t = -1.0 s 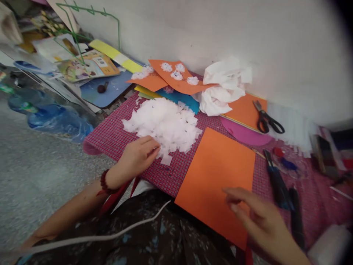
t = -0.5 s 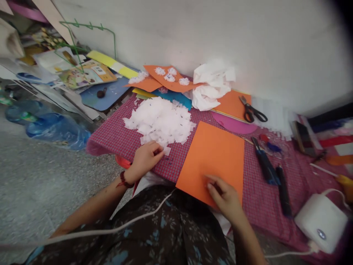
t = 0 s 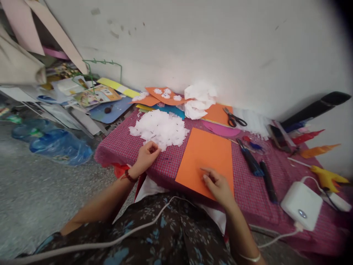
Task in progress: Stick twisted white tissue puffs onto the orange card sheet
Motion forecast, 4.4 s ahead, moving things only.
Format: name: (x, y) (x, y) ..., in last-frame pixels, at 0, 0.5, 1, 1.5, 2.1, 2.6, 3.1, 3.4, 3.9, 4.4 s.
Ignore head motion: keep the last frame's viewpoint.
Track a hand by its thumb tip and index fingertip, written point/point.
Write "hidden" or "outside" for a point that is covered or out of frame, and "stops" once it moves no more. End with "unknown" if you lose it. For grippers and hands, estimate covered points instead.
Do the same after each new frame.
blue-handled cutter: (250, 159) (250, 159) (250, 159) (246, 152) (225, 117) stops
small white tissue square: (162, 148) (180, 151) (204, 166) (205, 160) (201, 163) (201, 164) (203, 165) (202, 165) (201, 164) hidden
left hand: (160, 150)/(157, 151) (178, 151)/(179, 153) (207, 167)/(200, 167) (207, 160)/(199, 163) (205, 162)/(198, 164) (202, 165)/(198, 165) (203, 164)/(198, 167) (203, 165)/(198, 167) (199, 163)/(199, 167) (196, 164)/(199, 167)
right hand: (204, 175)/(200, 170) (205, 177)/(200, 171) (215, 175)/(207, 166) (249, 158)/(250, 152) (226, 120)/(227, 116) (230, 150)/(219, 145) (233, 139)/(226, 137) (243, 144)/(239, 143) (242, 144)/(240, 144) (230, 138)/(231, 138)

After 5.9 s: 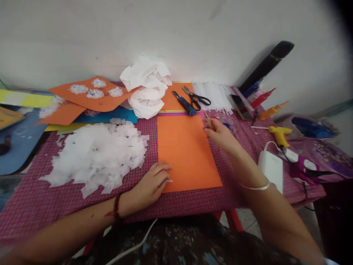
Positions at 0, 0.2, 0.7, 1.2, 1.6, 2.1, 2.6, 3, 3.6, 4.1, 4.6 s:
small white tissue square: (169, 180) (170, 181) (161, 162) (161, 165) (165, 164) (163, 164) (161, 165) (156, 155) (156, 160) (157, 162) (151, 165)
wooden pencil: (208, 120) (196, 129) (181, 143) (167, 154) (166, 154) (167, 157) (190, 136) (178, 144) (176, 146) (199, 136) (171, 148)
left hand: (166, 180)/(169, 184) (167, 179)/(170, 183) (164, 164)/(161, 155) (168, 168)/(163, 165) (164, 166)/(163, 167) (166, 167)/(163, 166) (160, 161)/(160, 165) (158, 156)/(156, 158) (158, 160)/(157, 160) (159, 161)/(158, 161) (155, 157)/(157, 168)
right hand: (206, 130)/(202, 123) (195, 142)/(189, 131) (177, 153)/(173, 153) (163, 168)/(168, 164) (165, 166)/(170, 165) (163, 167)/(169, 165) (185, 139)/(185, 145) (179, 145)/(177, 153) (180, 150)/(177, 150) (201, 139)/(198, 140) (175, 154)/(174, 158)

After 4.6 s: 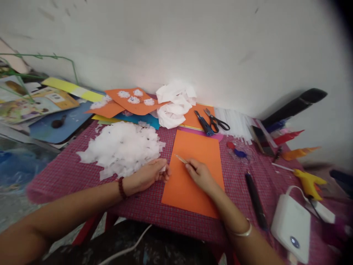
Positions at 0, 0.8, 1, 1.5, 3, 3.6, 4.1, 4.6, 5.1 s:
small white tissue square: (164, 169) (153, 140) hidden hidden hidden hidden hidden hidden hidden
wooden pencil: (183, 160) (184, 160) (183, 160) (208, 160) (225, 159) (232, 154) (223, 146) stops
left hand: (169, 162)/(168, 174) (151, 146)/(156, 140) (155, 154)/(159, 148) (178, 193)/(176, 191) (166, 216)/(174, 214) (162, 216)/(171, 213) (165, 211)/(172, 213) (164, 210)/(174, 200) (167, 211)/(175, 203)
right hand: (186, 166)/(184, 170) (187, 166)/(184, 167) (187, 164)/(183, 165) (208, 169)/(205, 167) (223, 165)/(221, 160) (228, 161)/(226, 159) (219, 152)/(219, 153) (219, 153)/(218, 149) (218, 154)/(218, 153)

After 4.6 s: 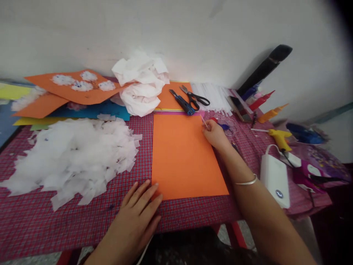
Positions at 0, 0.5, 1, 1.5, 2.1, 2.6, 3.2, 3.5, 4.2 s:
wooden pencil: (205, 123) (204, 125) (201, 129) (203, 132) (199, 130) (202, 129) (199, 130) (196, 125) (200, 120)
left hand: (154, 212)/(163, 197) (158, 213)/(166, 200) (159, 216)/(165, 201) (162, 223)/(168, 206) (162, 224)/(168, 201) (160, 217)/(166, 200) (195, 198)/(199, 181) (197, 184)/(203, 168) (195, 183)/(201, 169)
right hand: (203, 131)/(201, 127) (202, 132)/(202, 131) (200, 136)/(201, 133) (204, 137)/(203, 135) (201, 137)/(201, 134) (204, 138)/(200, 134) (202, 138)/(198, 136) (198, 134)/(193, 128) (206, 131)/(200, 128)

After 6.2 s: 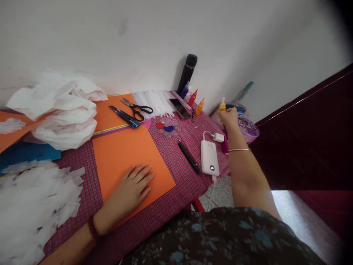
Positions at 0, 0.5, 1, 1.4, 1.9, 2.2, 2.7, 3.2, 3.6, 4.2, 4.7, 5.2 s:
wooden pencil: hidden hidden hidden hidden hidden hidden hidden hidden (157, 132) (161, 140) (143, 203) (109, 194)
yellow hot glue gun: hidden (218, 123) (195, 141) (181, 148) (151, 168) (94, 187) (141, 149) (143, 139) (147, 144) (151, 150) (162, 137) (155, 156)
left hand: (150, 187)/(154, 176) (150, 187)/(154, 176) (162, 177)/(166, 170) (196, 173)/(196, 168) (176, 203)/(177, 201) (131, 215)/(138, 209) (146, 202)/(146, 196) (146, 178)/(149, 180) (154, 166)/(148, 171) (159, 165)/(154, 169) (125, 236)/(126, 227) (111, 218)/(109, 219)

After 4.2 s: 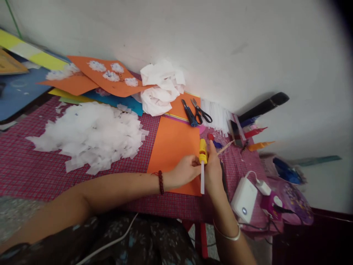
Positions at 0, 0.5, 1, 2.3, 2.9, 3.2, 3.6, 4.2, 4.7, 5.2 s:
wooden pencil: (223, 149) (185, 186) (162, 161) (159, 170) (159, 168) stops
yellow hot glue gun: (203, 151) (222, 148) (201, 158) (189, 140) (187, 142) stops
left hand: (212, 168)/(203, 167) (165, 199)/(166, 193) (160, 178)/(154, 177) (156, 185)/(154, 190) (157, 183)/(153, 188) stops
right hand: (203, 157)/(209, 142) (216, 152)/(216, 148) (193, 162)/(194, 159) (184, 144)/(187, 146) (181, 146)/(185, 148) (181, 143)/(185, 145) (180, 142)/(184, 144) (181, 143)/(184, 146) stops

